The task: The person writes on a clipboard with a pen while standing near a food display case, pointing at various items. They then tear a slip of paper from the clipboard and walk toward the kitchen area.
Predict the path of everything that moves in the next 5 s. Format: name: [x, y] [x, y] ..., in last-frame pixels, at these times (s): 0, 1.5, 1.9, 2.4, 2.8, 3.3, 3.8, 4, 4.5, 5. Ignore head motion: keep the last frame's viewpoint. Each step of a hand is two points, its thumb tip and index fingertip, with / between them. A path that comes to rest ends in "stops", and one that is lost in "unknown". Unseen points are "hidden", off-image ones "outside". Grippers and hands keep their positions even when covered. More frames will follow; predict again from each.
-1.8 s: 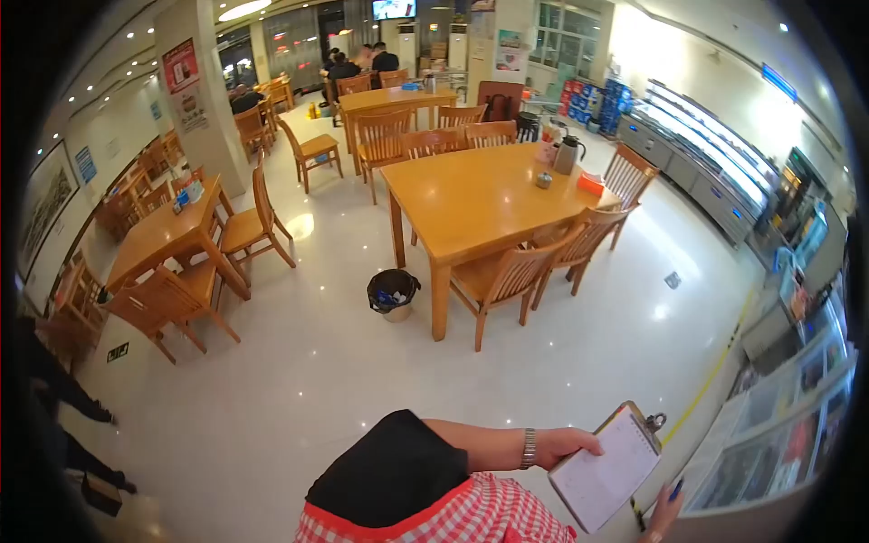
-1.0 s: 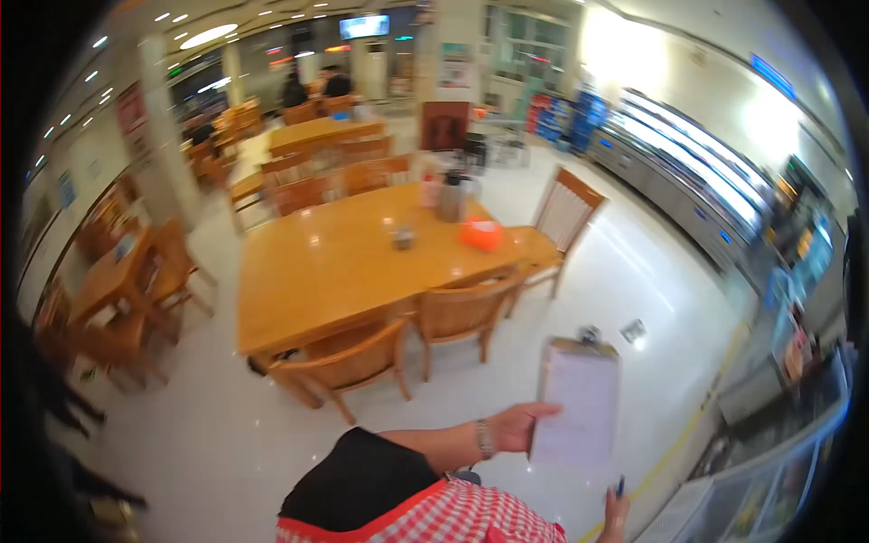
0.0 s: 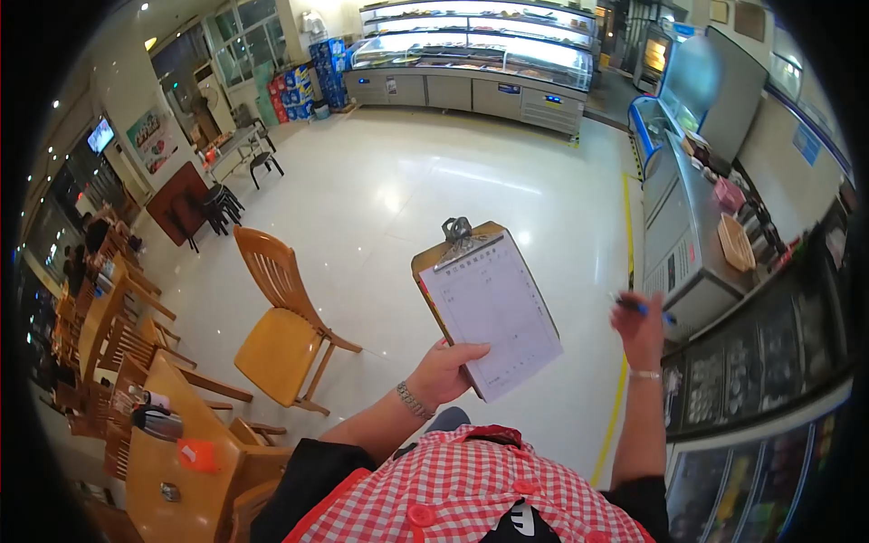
clipboard with order forms: [489, 311] [488, 61] [510, 55] [509, 46] [504, 38] [494, 34] stops
blue and black pen: [644, 308] [508, 44] [528, 49] [521, 37] [518, 23] [503, 25] stops
left hand: [483, 347]/[495, 323] [488, 61]/[493, 64] [506, 54]/[514, 59] [507, 44]/[511, 48] [503, 38]/[505, 41] [496, 34]/[496, 36] stops
right hand: [650, 302]/[623, 305] [503, 46]/[502, 50] [523, 50]/[521, 52] [516, 38]/[515, 38] [514, 25]/[514, 24] [497, 26]/[498, 26] stops

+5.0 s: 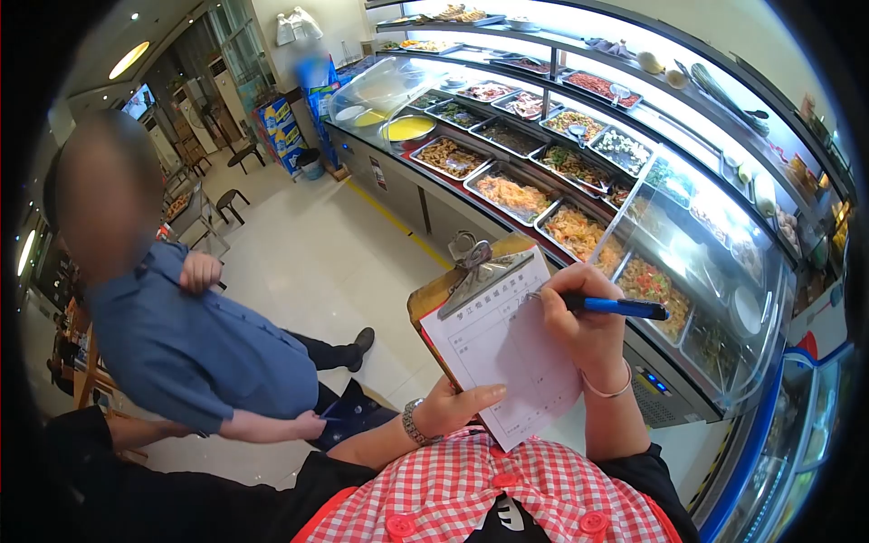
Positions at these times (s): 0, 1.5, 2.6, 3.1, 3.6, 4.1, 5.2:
clipboard with order forms: [500, 342] [514, 347] [512, 354] [515, 353] [516, 345] stops
blue and black pen: [599, 304] [603, 338] [602, 342] [631, 337] [632, 327] [627, 329] [601, 348]
left hand: [497, 394]/[506, 358] [510, 391]/[524, 360] [509, 397]/[520, 376] [505, 401]/[522, 369] [510, 393]/[521, 367] [504, 393]/[518, 359] [508, 389]/[522, 354]
right hand: [547, 296]/[554, 295] [545, 333]/[556, 332] [550, 332]/[561, 332] [581, 319]/[590, 322] [583, 309]/[591, 314] [581, 311]/[588, 314] [544, 337]/[558, 339]

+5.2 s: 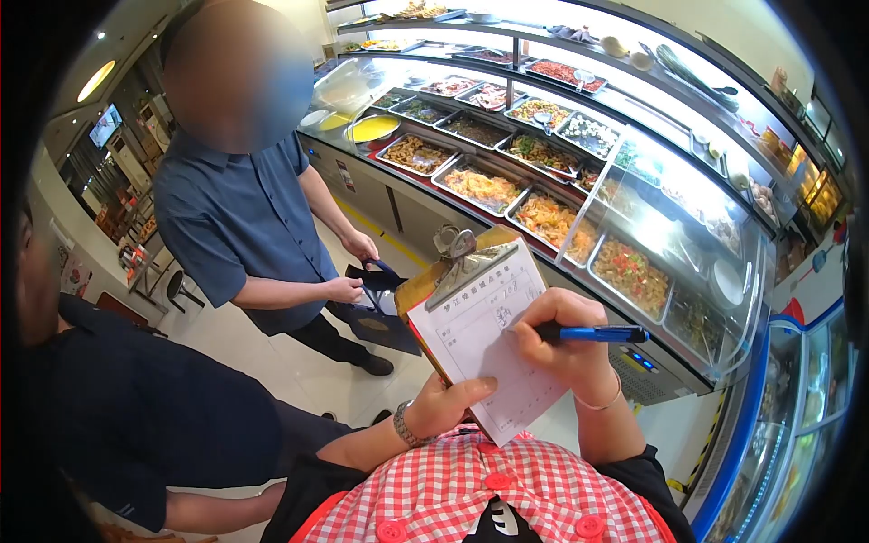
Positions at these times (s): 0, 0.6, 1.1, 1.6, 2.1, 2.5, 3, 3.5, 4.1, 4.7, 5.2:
clipboard with order forms: [486, 337] [487, 338] [486, 338] [490, 338] [490, 341] [493, 342] [493, 347] [504, 350] [495, 349] [527, 335] [564, 337]
blue and black pen: [578, 333] [584, 328] [582, 329] [587, 329] [589, 336] [612, 325] [611, 334] [643, 317] [579, 375] [602, 358] [632, 344]
small white slip pad with red top edge: hidden hidden hidden hidden hidden hidden hidden hidden hidden [522, 376] [566, 379]
left hand: [488, 382]/[499, 345] [485, 387]/[496, 348] [484, 384]/[496, 353] [488, 383]/[500, 353] [489, 386]/[500, 357] [488, 392]/[501, 367] [489, 393]/[500, 365] [493, 388]/[506, 362] [459, 351]/[483, 338] [513, 363]/[507, 324] [561, 359]/[570, 346]
right hand: [519, 326]/[533, 326] [523, 328]/[535, 327] [525, 325]/[537, 324] [532, 324]/[544, 323] [540, 324]/[552, 326] [564, 313]/[572, 317] [561, 319]/[569, 323] [609, 303]/[610, 301] [549, 361]/[543, 347] [575, 345]/[568, 334] [611, 336]/[612, 314]

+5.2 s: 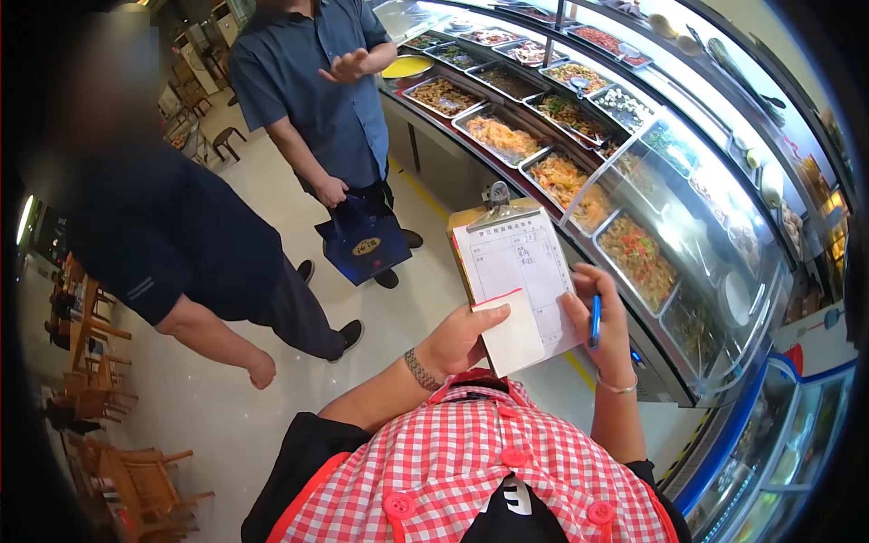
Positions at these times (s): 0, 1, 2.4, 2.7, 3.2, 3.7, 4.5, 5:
clipboard with order forms: [516, 285] [534, 249] [486, 139] [486, 141] [483, 138] [479, 144] [480, 152] [481, 153]
blue and black pen: [595, 315] [580, 331] [489, 134] [489, 132] [493, 126] [489, 137] [489, 147] [508, 141]
small white slip pad with red top edge: [509, 333] [543, 316] [457, 195] [456, 194] [461, 194] [456, 200] [455, 212] [458, 210]
left hand: [505, 307]/[525, 299] [527, 287]/[546, 266] [455, 178]/[486, 169] [450, 180]/[484, 171] [452, 181]/[484, 167] [449, 186]/[484, 171] [447, 195]/[477, 184] [448, 193]/[480, 185]
right hand: [571, 298]/[579, 275] [556, 321]/[557, 283] [465, 128]/[468, 123] [464, 124]/[469, 121] [460, 120]/[470, 119] [459, 128]/[467, 126] [459, 134]/[466, 134] [474, 132]/[480, 134]

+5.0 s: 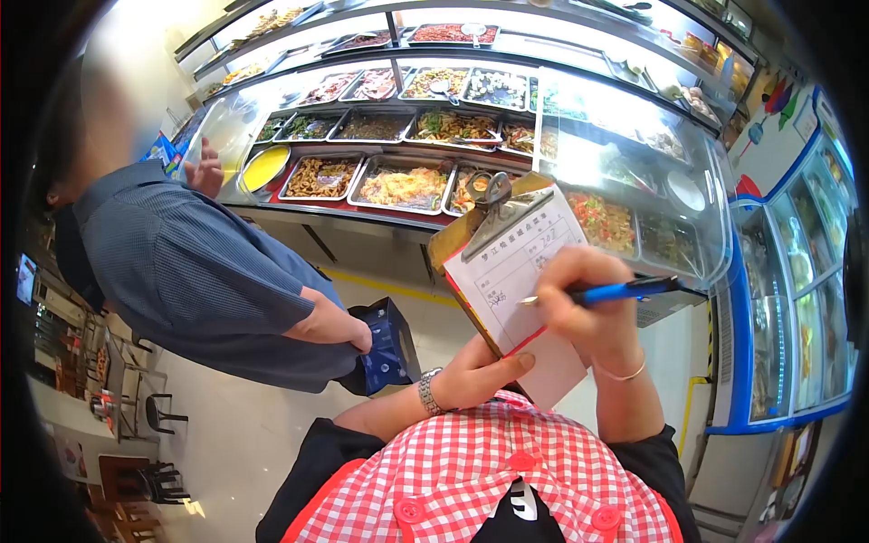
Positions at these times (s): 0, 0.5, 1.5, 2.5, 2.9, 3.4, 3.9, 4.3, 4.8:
clipboard with order forms: [519, 285] [513, 274] [520, 276] [510, 271] [510, 267] [513, 274] [508, 274] stops
blue and black pen: [602, 292] [606, 279] [609, 317] [600, 309] [592, 310] [577, 342] stops
small white slip pad with red top edge: [547, 368] [546, 360] [543, 344] [539, 342] [537, 339] [533, 342] stops
left hand: [526, 359]/[540, 321] [525, 354]/[541, 319] [512, 318]/[535, 294] [508, 314]/[529, 291] stops
right hand: [543, 292]/[555, 292] [551, 269]/[564, 270] [559, 318]/[567, 316] [547, 310]/[556, 310] [548, 306]/[558, 306] [528, 340]/[540, 341] unknown

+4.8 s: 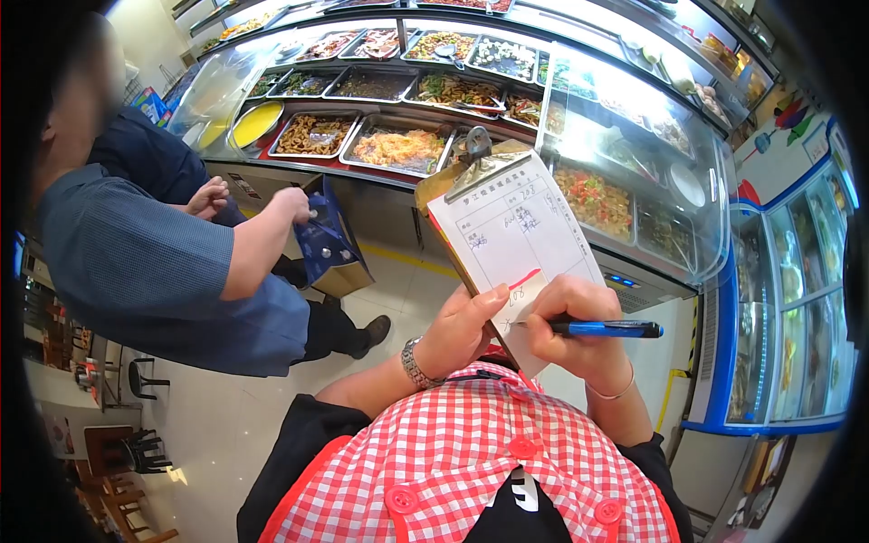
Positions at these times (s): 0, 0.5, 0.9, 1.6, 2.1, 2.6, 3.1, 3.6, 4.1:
clipboard with order forms: [509, 247] [510, 248] [511, 249] [543, 233] [594, 216] [610, 209] [624, 208] [632, 213] [623, 219]
blue and black pen: [588, 327] [593, 322] [596, 326] [628, 302] [677, 247] [683, 225] [693, 199] [685, 207] [683, 217]
small white slip pad with red top edge: [527, 322] [529, 324] [530, 325] [564, 306] [623, 275] [641, 260] [653, 262] [664, 275] [659, 281]
right hand: [534, 322]/[547, 323] [539, 321]/[552, 320] [543, 320]/[556, 323] [580, 301]/[593, 302] [641, 247]/[649, 247] [654, 230]/[659, 231] [669, 204]/[674, 205] [662, 215]/[664, 215] [655, 228]/[659, 224]

